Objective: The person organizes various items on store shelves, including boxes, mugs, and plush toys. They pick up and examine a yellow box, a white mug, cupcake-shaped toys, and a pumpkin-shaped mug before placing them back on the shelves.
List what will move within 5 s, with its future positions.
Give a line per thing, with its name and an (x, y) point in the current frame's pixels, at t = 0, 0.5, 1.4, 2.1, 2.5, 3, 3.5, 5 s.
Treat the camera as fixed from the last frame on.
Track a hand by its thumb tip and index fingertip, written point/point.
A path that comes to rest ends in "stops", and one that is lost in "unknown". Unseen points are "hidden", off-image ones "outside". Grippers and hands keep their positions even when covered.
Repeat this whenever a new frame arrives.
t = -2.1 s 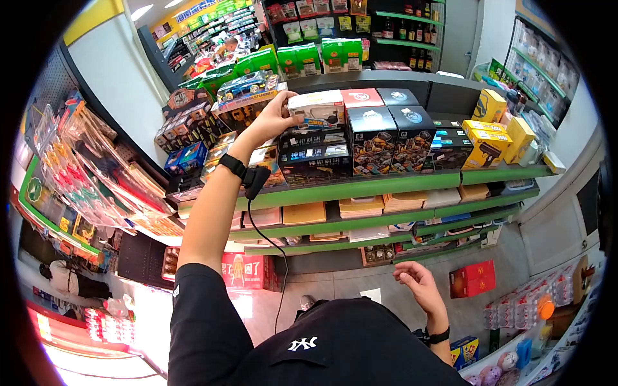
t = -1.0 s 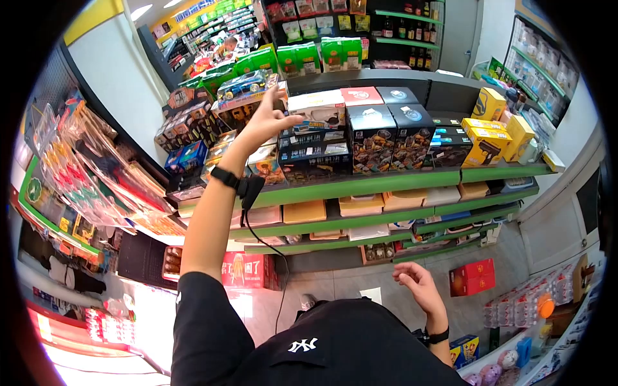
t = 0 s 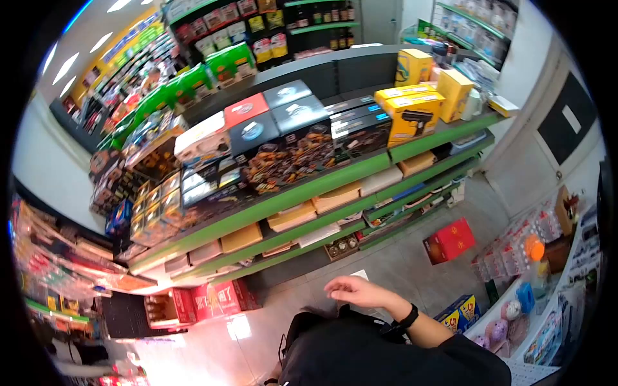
yellow StarFace box: (454, 95) (454, 95) (454, 95) (454, 95) (454, 95) (454, 89) (490, 123) (485, 116)
left hand: (287, 358)/(287, 355) (268, 336)/(271, 335) (303, 321)/(304, 321) (337, 303)/(337, 303) (345, 284)/(346, 285) (411, 218)/(408, 212) (488, 141)/(475, 132) (513, 139)/(478, 93)
right hand: (332, 294)/(327, 289) (334, 292)/(331, 285) (413, 257)/(405, 252) (481, 151)/(475, 140) (476, 89)/(465, 62) (466, 90)/(451, 65) (515, 110)/(498, 81) (509, 107)/(483, 85)

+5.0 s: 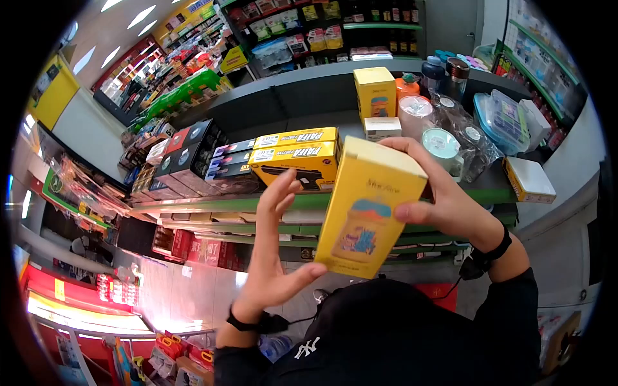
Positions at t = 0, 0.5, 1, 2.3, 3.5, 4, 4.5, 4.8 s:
yellow StarFace box: (369, 207) (286, 161) (249, 101) (248, 116) stops
yellow StarFace box: (375, 93) (375, 93) (375, 93) (362, 87) (366, 229) (375, 248) (375, 243) (370, 243)
left hand: (336, 275)/(289, 177) (269, 215)/(252, 102) (234, 107)/(240, 77) (234, 105)/(238, 74) (364, 235)/(332, 179) (372, 247)/(356, 196) (370, 245)/(359, 200) (364, 245)/(354, 208)
right hand: (393, 214)/(380, 150) (393, 249)/(388, 160) (395, 210)/(386, 176) (367, 87)/(351, 53) (384, 251)/(395, 184) (395, 258)/(399, 187) (395, 250)/(392, 203) (388, 255)/(384, 212)

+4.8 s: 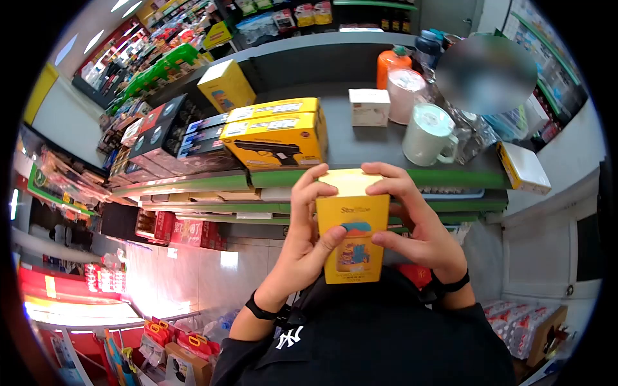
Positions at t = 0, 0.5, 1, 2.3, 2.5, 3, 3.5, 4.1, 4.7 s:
yellow StarFace box: (226, 86) (226, 86) (226, 86) (208, 101) (206, 101) stops
yellow StarFace box: (352, 227) (268, 142) (240, 40) (227, 92) stops
left hand: (346, 230)/(335, 188) (257, 233)/(239, 81) (208, 90)/(216, 55) (205, 107)/(218, 75) (202, 110)/(216, 77) (211, 105)/(218, 82) (210, 106)/(216, 83) (126, 246)/(133, 249) (223, 257)/(227, 256)
right hand: (373, 242)/(369, 193) (324, 203)/(289, 48) (236, 30)/outside (227, 101)/(231, 72) (226, 102)/(228, 75) (215, 106)/(223, 75) (213, 105)/(223, 74) (295, 209)/(287, 184) (192, 102)/(195, 69)

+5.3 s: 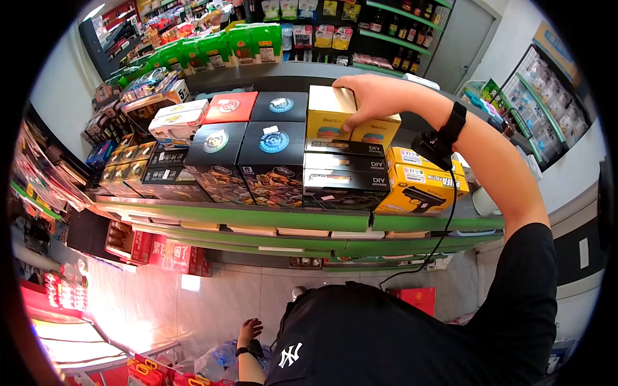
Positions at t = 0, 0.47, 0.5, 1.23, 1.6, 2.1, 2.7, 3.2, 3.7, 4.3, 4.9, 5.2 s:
small white box: (463, 167) (463, 167) (463, 167) (463, 167) (463, 167) (463, 167) (463, 167) (463, 167) (463, 167) (458, 168) (462, 161) (492, 211)
left hand: (254, 320)/(257, 318) (254, 319)/(258, 317) (255, 320)/(258, 317) (257, 322)/(262, 320) (258, 322)/(263, 321) (258, 324)/(262, 324) (258, 314)/(257, 312) (289, 314)/(290, 316) (320, 369)/(319, 368) (307, 373)/(310, 372) (277, 343)/(278, 344) (268, 324)/(270, 326)
right hand: (348, 128)/(338, 87) (349, 130)/(339, 89) (350, 130)/(339, 89) (355, 129)/(353, 99) (354, 130)/(350, 97) (362, 81)/(362, 50) (427, 279)/(424, 273) (460, 305)/(457, 293) (485, 289)/(485, 277) (473, 164)/(469, 143) (480, 170)/(479, 157) (499, 230)/(512, 217)

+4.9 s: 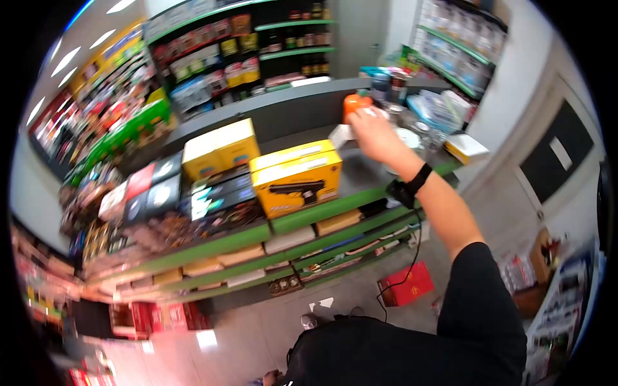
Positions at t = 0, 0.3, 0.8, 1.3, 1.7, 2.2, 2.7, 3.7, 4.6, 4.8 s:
small white box: (342, 136) (380, 166) (449, 196) (453, 140) (437, 140) stops
left hand: (277, 365)/(279, 365) (262, 349)/(265, 351) (272, 337)/(275, 338) (321, 344)/(321, 342) (333, 344)/(332, 342) (322, 292)/(322, 295) (306, 290)/(303, 294) (310, 317)/(306, 319) (413, 167)/(385, 134) (414, 163)/(387, 132)
right hand: (362, 134)/(354, 124) (392, 181)/(400, 160) (455, 199)/(463, 187) (457, 141)/(463, 130) (449, 139)/(450, 129) (463, 187)/(465, 182) (423, 340)/(421, 341) outside (420, 344)/(423, 338) (433, 329)/(434, 323)

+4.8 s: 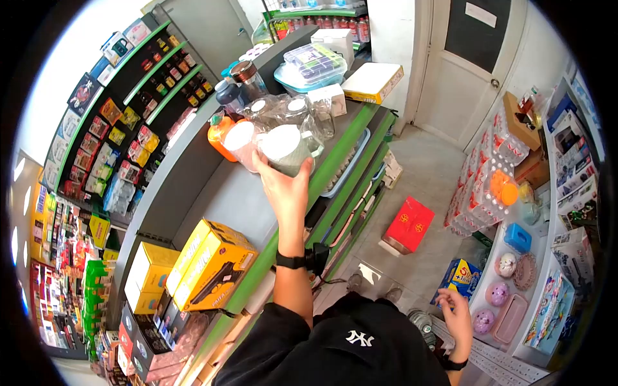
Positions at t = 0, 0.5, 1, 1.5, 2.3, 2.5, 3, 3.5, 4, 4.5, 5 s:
pale green lidded mug: (286, 151) (406, 216) (466, 277) (474, 269) (472, 226) (470, 224) (460, 240) (460, 248) stops
purple pumpkin-shaped mug: (496, 293) (496, 293) (496, 293) (496, 293) (496, 293) (496, 293) (496, 293) (496, 293) (496, 293) (501, 281) (499, 284)
left hand: (310, 160)/(258, 149) (418, 234)/(411, 191) (456, 293)/(474, 262) (467, 284)/(483, 258) (469, 234)/(485, 217) (468, 233)/(481, 215) (463, 252)/(465, 230) (462, 260)/(463, 238) (465, 260)/(465, 240) stops
right hand: (443, 302)/(442, 294) (461, 271)/(484, 223) (473, 298)/(494, 269) (478, 286)/(498, 259) (498, 271)/(503, 274) (493, 298)/(497, 304) (503, 263)/(504, 273) (506, 256)/(506, 268) (497, 284)/(511, 292) (503, 272)/(516, 279) (481, 315)/(486, 333)

